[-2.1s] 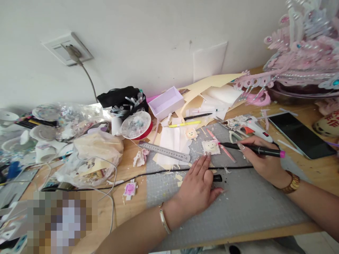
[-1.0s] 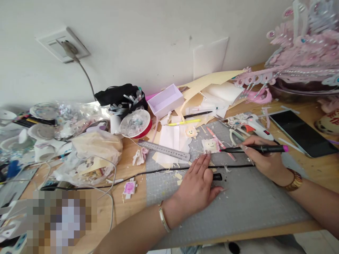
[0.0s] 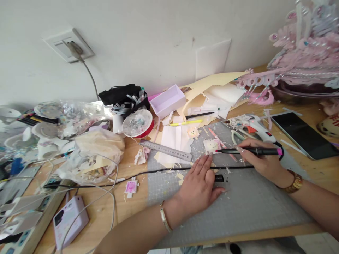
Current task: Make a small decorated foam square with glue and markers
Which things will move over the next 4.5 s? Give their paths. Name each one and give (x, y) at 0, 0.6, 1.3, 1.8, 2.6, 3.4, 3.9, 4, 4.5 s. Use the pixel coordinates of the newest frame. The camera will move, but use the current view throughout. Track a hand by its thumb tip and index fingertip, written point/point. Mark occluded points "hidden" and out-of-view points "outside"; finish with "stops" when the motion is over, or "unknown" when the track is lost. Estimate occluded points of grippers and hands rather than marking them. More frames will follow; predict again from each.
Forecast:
black marker with pink end: (250, 151) (254, 151) (253, 152) (251, 154) (245, 154) (246, 156) (242, 155) (246, 154) (248, 154)
left hand: (224, 192)/(214, 176) (225, 192)/(214, 176) (225, 191)/(214, 176) (222, 187)/(211, 174) (222, 185)/(210, 173) stops
right hand: (239, 147)/(240, 151) (239, 148)/(241, 152) (239, 150)/(238, 152) (238, 150)/(239, 154) (236, 151)/(233, 153) (235, 152)/(234, 155) (233, 154)/(229, 153) (234, 152)/(232, 153) (236, 152)/(234, 153)

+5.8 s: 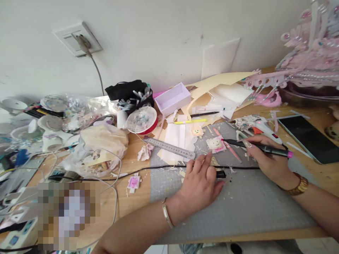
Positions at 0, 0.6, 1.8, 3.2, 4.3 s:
black marker with pink end: (258, 147) (256, 149) (245, 142) (240, 142) (242, 142)
left hand: (224, 183)/(212, 172) (226, 185)/(214, 171) (227, 189)/(218, 172) stops
right hand: (247, 144)/(245, 144) (245, 143)/(244, 144) (236, 139)/(234, 140) (232, 141)/(229, 140) (232, 142)/(229, 140)

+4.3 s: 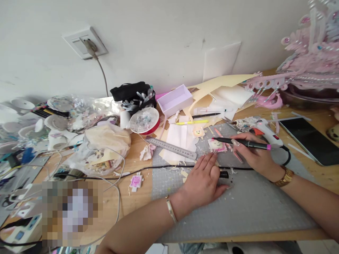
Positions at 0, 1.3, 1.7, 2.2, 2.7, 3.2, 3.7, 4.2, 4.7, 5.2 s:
black marker with pink end: (243, 143) (240, 151) (240, 148) (241, 149) (241, 150) (243, 152) stops
left hand: (229, 189)/(219, 170) (229, 190)/(219, 170) (229, 190)/(219, 169) (229, 191)/(219, 170) (230, 191)/(219, 170) (232, 193)/(221, 172) (232, 193)/(220, 173) stops
right hand: (233, 143)/(230, 141) (231, 150)/(226, 146) (231, 149)/(226, 145) (232, 150)/(227, 147) (233, 150)/(229, 147) (234, 152)/(229, 149) stops

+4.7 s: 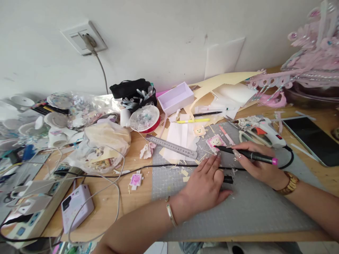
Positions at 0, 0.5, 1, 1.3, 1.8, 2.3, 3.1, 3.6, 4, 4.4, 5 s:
black marker with pink end: (246, 154) (246, 154) (245, 156) (246, 154) (247, 154) (247, 152) (251, 152) stops
left hand: (234, 195)/(220, 175) (233, 196)/(220, 174) (233, 195)/(221, 174) (233, 195)/(221, 174) (233, 195)/(221, 174) (233, 196)/(221, 174) (233, 195)/(220, 173) (233, 196)/(220, 173) (233, 195)/(220, 173) (233, 195)/(222, 176) (230, 189)/(218, 171)
right hand: (237, 152)/(232, 150) (237, 153)/(232, 151) (235, 154)/(231, 152) (236, 154)/(232, 153) (237, 153)/(233, 152) (238, 152)/(234, 151) (240, 151)/(237, 152) (241, 149)/(238, 150) stops

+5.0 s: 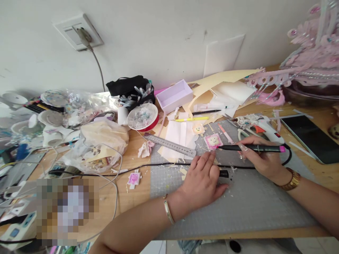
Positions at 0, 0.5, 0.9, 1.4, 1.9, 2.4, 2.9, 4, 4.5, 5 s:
black marker with pink end: (251, 148) (253, 145) (259, 142) (259, 141) (256, 142) (255, 142) (252, 141) (247, 140) stops
right hand: (239, 146)/(237, 147) (241, 142)/(241, 145) (245, 138)/(245, 143) (245, 137)/(245, 141) (244, 138)/(244, 142) (243, 138)/(243, 141) (241, 137)/(240, 140) (238, 139)/(235, 137) stops

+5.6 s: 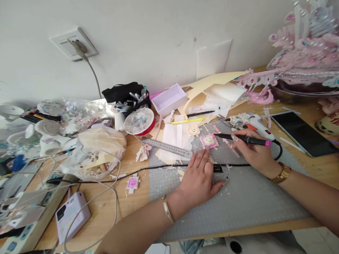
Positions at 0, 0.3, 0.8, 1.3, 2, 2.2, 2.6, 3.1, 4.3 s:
black marker with pink end: (243, 139) (242, 140) (247, 141) (248, 142) (246, 143) (249, 142) (249, 139) (238, 141) (233, 146)
black marker cap: (218, 168) (217, 168) (217, 169) (217, 169) (217, 169) (218, 170) (218, 170) (222, 179) (218, 171)
left hand: (224, 184)/(213, 167) (224, 184)/(213, 167) (224, 184)/(213, 166) (223, 184)/(213, 166) (224, 184)/(214, 167) (224, 185)/(214, 168) (224, 184)/(213, 167) (225, 184)/(217, 173) (222, 180)/(211, 167)
right hand: (232, 138)/(231, 136) (233, 138)/(231, 138) (237, 139)/(236, 141) (237, 140)/(236, 143) (237, 140)/(238, 144) (238, 139)/(238, 142) (238, 137)/(238, 140) (232, 143)/(227, 138) (230, 145)/(223, 141)

